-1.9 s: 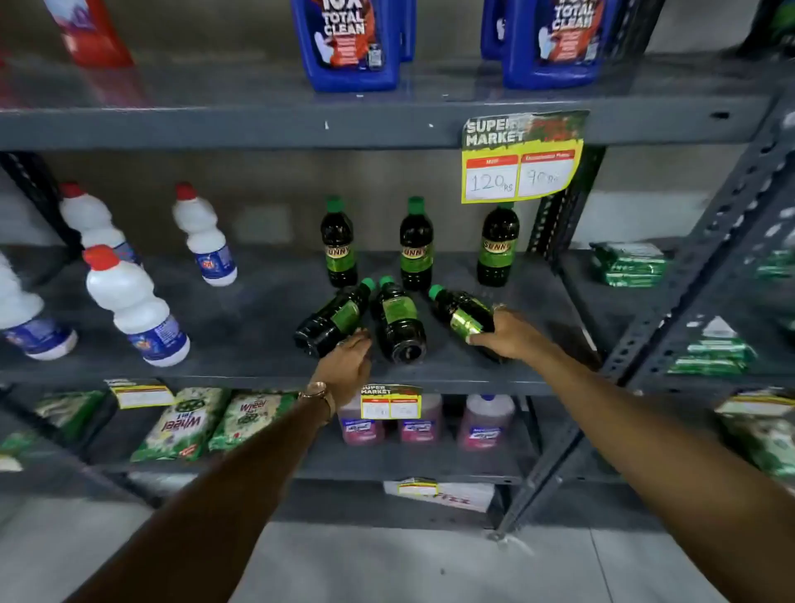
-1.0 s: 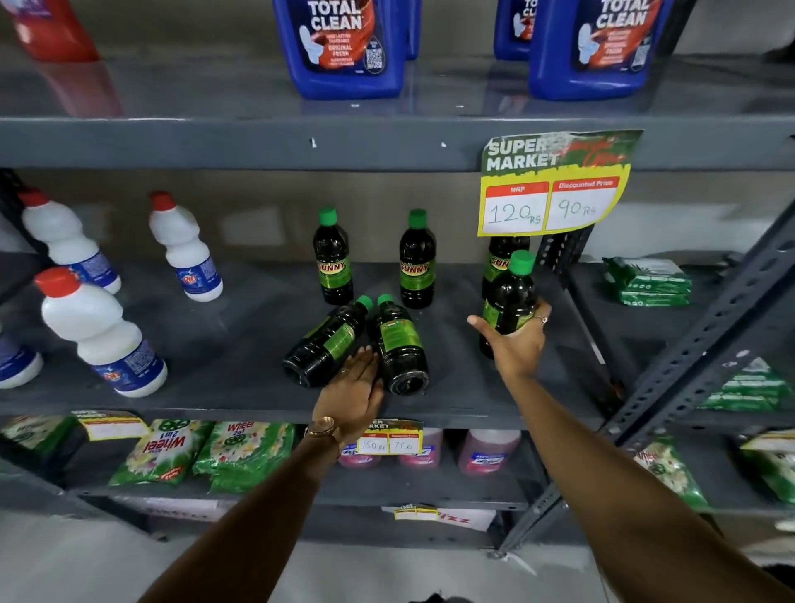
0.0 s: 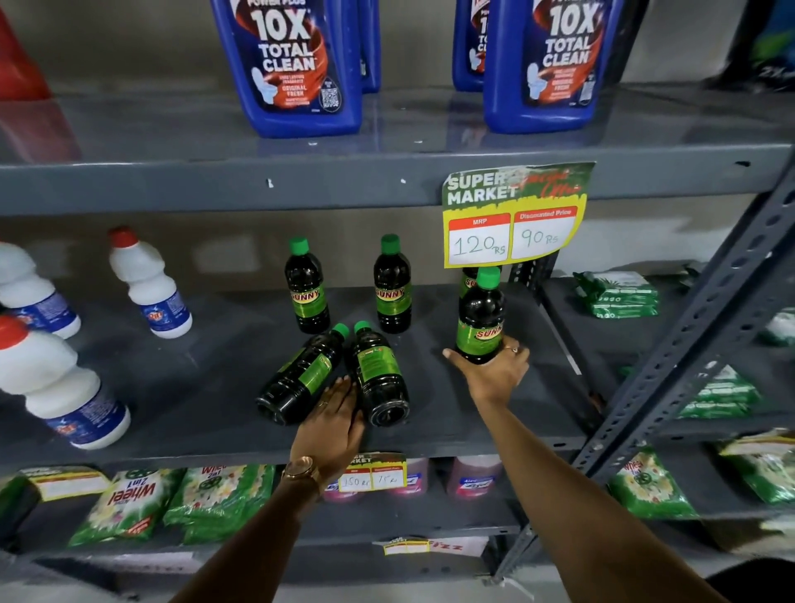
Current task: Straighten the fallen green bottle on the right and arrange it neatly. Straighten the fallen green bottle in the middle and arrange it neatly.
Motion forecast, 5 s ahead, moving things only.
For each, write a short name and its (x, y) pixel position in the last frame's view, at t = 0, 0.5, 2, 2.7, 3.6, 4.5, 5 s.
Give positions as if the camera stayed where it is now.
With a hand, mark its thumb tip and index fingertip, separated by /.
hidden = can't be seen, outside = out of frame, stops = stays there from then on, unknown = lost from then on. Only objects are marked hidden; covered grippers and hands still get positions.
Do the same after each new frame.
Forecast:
dark bottle with green cap and label: (481, 318) (483, 319) (504, 381) stops
dark bottle with green cap and label: (379, 374) (379, 374) (370, 366) (391, 323) (401, 332) (405, 378) (406, 386)
left hand: (362, 412)/(354, 382) (362, 411)/(354, 387) (260, 392)/(267, 364) (251, 389)/(250, 361) (253, 389)/(252, 364) stops
right hand: (445, 352)/(495, 339) (454, 361)/(488, 340) (345, 390)/(391, 373) (340, 353)/(400, 336) (360, 364)/(413, 337) (368, 421)/(404, 394) (365, 434)/(415, 402)

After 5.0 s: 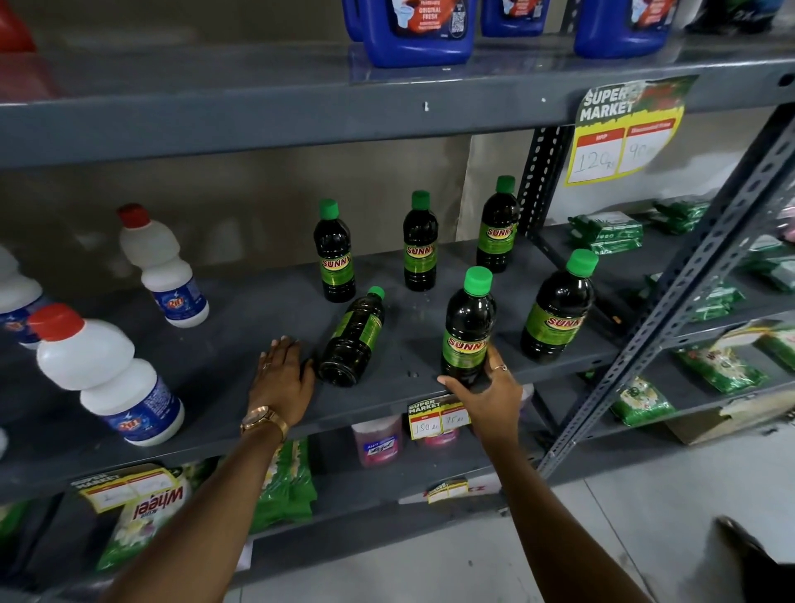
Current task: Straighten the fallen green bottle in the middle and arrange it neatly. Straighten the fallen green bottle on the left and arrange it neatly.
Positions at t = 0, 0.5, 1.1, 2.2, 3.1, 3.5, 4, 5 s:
dark bottle with green cap and label: (353, 338) (353, 338) (365, 317) (350, 292) (353, 307) (358, 348) stops
left hand: (306, 363)/(296, 341) (301, 369)/(294, 340) (299, 366)/(267, 337) (299, 365)/(274, 336) (300, 367)/(274, 338) (300, 367)/(275, 339) (301, 365)/(274, 338) (495, 371)/(448, 351)
right hand: (438, 378)/(475, 343) (374, 399)/(391, 385) (344, 315)/(363, 311) (322, 333)/(363, 303) (336, 354)/(362, 320) (337, 399)/(366, 362) (346, 413)/(370, 363) (528, 356)/(548, 337)

